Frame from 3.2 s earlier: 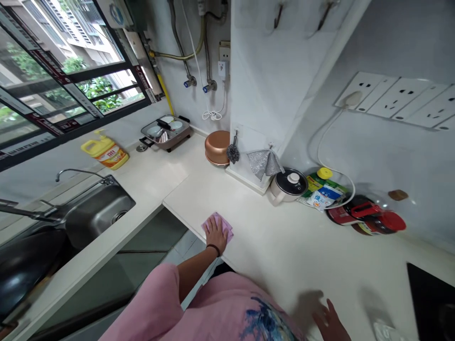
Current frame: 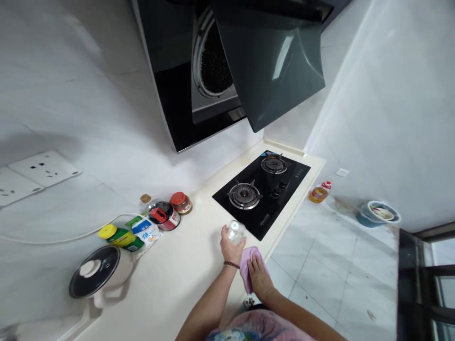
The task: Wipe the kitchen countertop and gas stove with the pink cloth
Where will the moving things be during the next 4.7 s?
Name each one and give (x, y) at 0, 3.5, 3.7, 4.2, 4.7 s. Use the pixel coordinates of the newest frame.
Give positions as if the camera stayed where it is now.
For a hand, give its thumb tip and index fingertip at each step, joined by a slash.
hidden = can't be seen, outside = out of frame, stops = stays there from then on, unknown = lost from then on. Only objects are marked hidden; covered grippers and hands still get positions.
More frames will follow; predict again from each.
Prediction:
pink cloth: (251, 265) (244, 246) (246, 260) (228, 239) (205, 213)
right hand: (251, 278)/(245, 260) (243, 258)/(238, 247) (248, 275)/(238, 263) (230, 253)/(221, 244) (201, 223)/(199, 216)

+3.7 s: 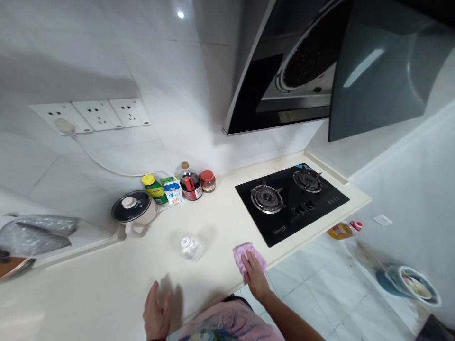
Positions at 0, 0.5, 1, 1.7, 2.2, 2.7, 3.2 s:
pink cloth: (249, 258) (237, 232) (223, 200) (236, 231) (252, 258) (231, 197) (224, 184)
left hand: (167, 293)/(159, 284) (158, 317)/(151, 310) (159, 335)/(150, 340) (161, 300)/(153, 288) (167, 297)/(162, 284) (170, 298)/(161, 286) (170, 300)/(161, 287)
right hand: (246, 272)/(241, 257) (236, 245)/(230, 233) (216, 207)/(216, 200) (234, 244)/(229, 232) (251, 273)/(247, 255) (229, 200)/(228, 197) (218, 191)/(215, 188)

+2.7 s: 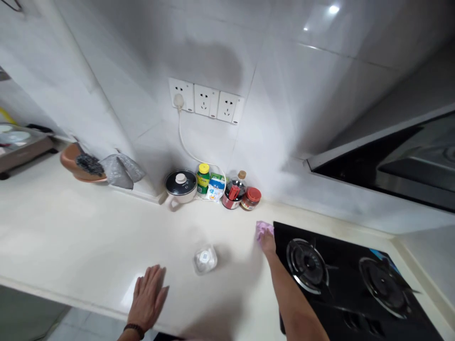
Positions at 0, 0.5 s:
pink cloth: (264, 230) (263, 211)
right hand: (261, 232)/(261, 227) (253, 213)/(252, 208)

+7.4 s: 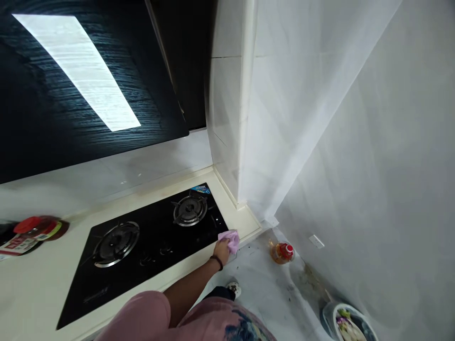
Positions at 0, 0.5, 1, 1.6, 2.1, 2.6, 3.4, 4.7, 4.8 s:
pink cloth: (229, 241) (234, 215) (230, 214) (233, 218) (222, 198) (213, 182) (219, 222) (208, 232) (206, 227)
left hand: (226, 249)/(231, 240) (238, 225)/(238, 216) (236, 222)/(237, 217) (159, 285)/(152, 274) (164, 274)/(160, 264) (166, 278)/(158, 265) (143, 296)/(136, 293) outside outside

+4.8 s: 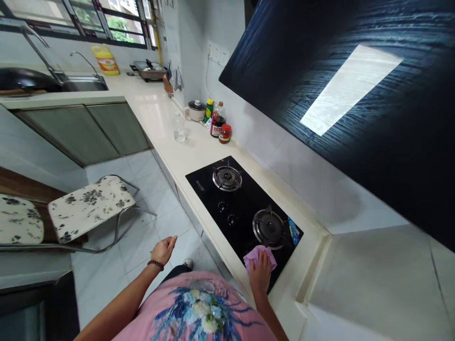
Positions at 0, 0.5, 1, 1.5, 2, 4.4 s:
pink cloth: (260, 258) (273, 266) (245, 235) (240, 244) (220, 222) (237, 199)
left hand: (176, 238)/(171, 250) (175, 238)/(172, 249) (178, 234)/(174, 246) (168, 224)/(164, 236) (154, 223)/(150, 235) (154, 211)/(152, 221)
right hand: (253, 262)/(260, 253) (270, 269)/(271, 263) (243, 241)/(242, 232) (236, 251)/(235, 241) (219, 231)/(216, 222) (238, 196)/(238, 196)

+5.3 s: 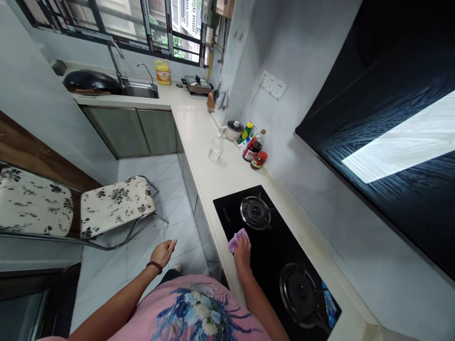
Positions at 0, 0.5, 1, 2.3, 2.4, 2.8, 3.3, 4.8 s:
pink cloth: (238, 241) (245, 268) hidden (225, 210) (223, 208) (222, 210) (212, 201) (232, 182)
left hand: (176, 240)/(171, 253) (173, 245)/(168, 258) (169, 236)/(165, 248) (137, 232)/(135, 245) (141, 230)/(139, 242) (156, 218)/(154, 230) (151, 196)/(149, 204) (147, 175)/(144, 184)
right hand: (238, 245)/(236, 238) (246, 279)/(245, 266) unknown

